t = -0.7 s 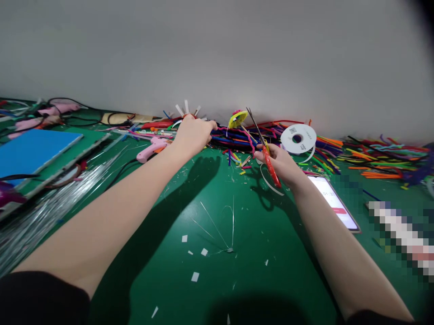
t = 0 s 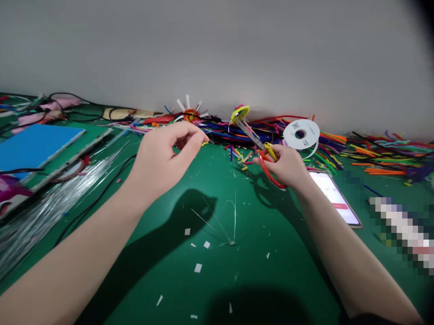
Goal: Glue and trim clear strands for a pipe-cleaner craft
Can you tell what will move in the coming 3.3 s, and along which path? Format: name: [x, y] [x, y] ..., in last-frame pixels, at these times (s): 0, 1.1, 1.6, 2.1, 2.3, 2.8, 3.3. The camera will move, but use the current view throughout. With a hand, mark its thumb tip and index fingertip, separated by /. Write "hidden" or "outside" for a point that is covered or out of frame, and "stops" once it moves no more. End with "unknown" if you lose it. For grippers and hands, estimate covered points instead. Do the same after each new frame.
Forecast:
red and yellow scissors: [263, 151] [280, 145] [279, 146] [272, 149] [270, 150] [253, 162] [276, 162]
bunch of clear strands: [227, 231] [227, 231] [227, 231] [227, 231] [227, 231] [235, 214] [215, 176]
left hand: [201, 136]/[204, 146] [227, 173]/[227, 175] [230, 141]/[234, 141] [254, 240]/[232, 241] [243, 250]/[234, 250] [237, 235]/[231, 245] [219, 163]/[218, 163]
right hand: [256, 160]/[266, 161] [268, 151]/[273, 149] [267, 150]/[272, 148] [259, 153]/[265, 154] [258, 155]/[265, 155] [252, 170]/[265, 170] [260, 166]/[271, 168]

